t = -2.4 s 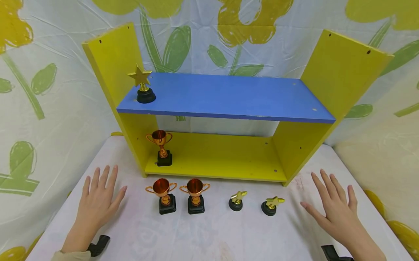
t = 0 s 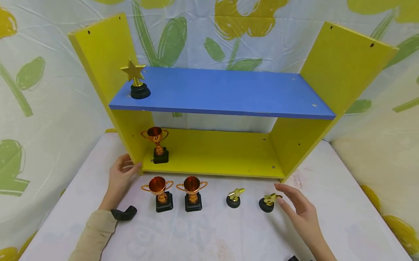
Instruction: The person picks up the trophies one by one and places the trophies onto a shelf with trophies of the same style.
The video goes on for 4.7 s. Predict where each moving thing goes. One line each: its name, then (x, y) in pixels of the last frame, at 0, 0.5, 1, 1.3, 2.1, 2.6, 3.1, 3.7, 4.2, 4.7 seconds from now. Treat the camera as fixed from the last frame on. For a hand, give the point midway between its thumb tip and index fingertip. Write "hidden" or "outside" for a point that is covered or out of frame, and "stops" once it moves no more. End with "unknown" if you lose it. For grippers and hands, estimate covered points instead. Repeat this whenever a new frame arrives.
right hand: (286, 193) (281, 197) (281, 197) (280, 197) (276, 194) (279, 195) (277, 197) stops

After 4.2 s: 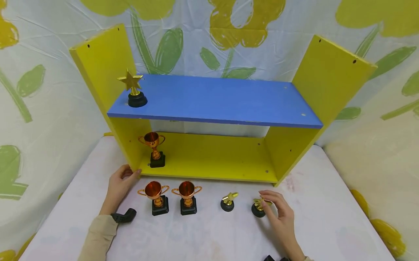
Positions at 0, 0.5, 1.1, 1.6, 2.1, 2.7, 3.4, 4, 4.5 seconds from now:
gold star trophy with round black base: (259, 207) (259, 207) (259, 207) (258, 207) (259, 205) (262, 199) (266, 191) (267, 183) (267, 178)
right hand: (269, 201) (269, 202) (268, 201) (270, 201) (271, 198) (275, 190) (280, 181) (282, 172) (283, 165)

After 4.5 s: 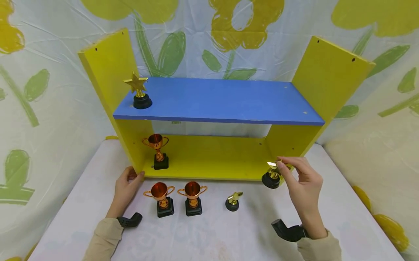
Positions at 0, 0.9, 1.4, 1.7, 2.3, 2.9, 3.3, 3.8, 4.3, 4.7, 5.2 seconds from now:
gold star trophy with round black base: (272, 175) (271, 164) (269, 159) (266, 157) (264, 153) (255, 145) (253, 141) (251, 131) (249, 121) (242, 112) (234, 103)
right hand: (287, 162) (286, 150) (285, 144) (282, 142) (278, 137) (268, 128) (267, 122) (265, 112) (262, 100) (256, 90) (246, 79)

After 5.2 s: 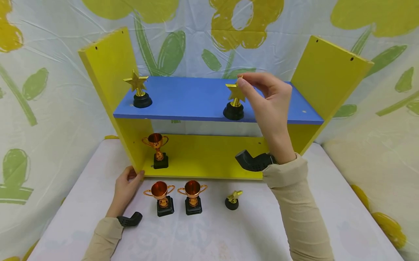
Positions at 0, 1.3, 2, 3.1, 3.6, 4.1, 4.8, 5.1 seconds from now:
gold star trophy with round black base: (235, 102) (217, 96) stops
right hand: (246, 78) (225, 76) (226, 75) (251, 82) (259, 102) (265, 120) (264, 155) (264, 165)

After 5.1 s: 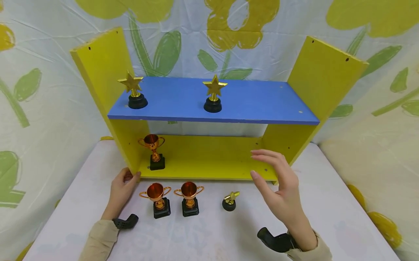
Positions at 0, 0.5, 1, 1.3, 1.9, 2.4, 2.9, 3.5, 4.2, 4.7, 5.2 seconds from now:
right hand: (260, 165) (265, 171) (260, 172) (255, 174) (249, 175) (247, 175) (243, 178) (241, 180) (240, 185) (239, 190) (238, 194)

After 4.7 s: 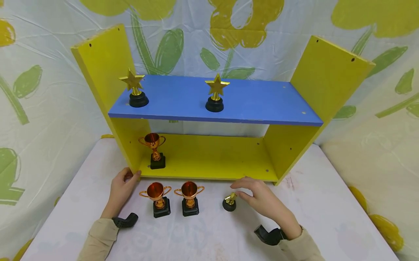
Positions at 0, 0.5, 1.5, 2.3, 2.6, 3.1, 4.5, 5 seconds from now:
gold star trophy with round black base: (230, 202) (230, 202) (230, 202) (230, 203) (230, 202) (232, 199) (234, 194) (235, 193)

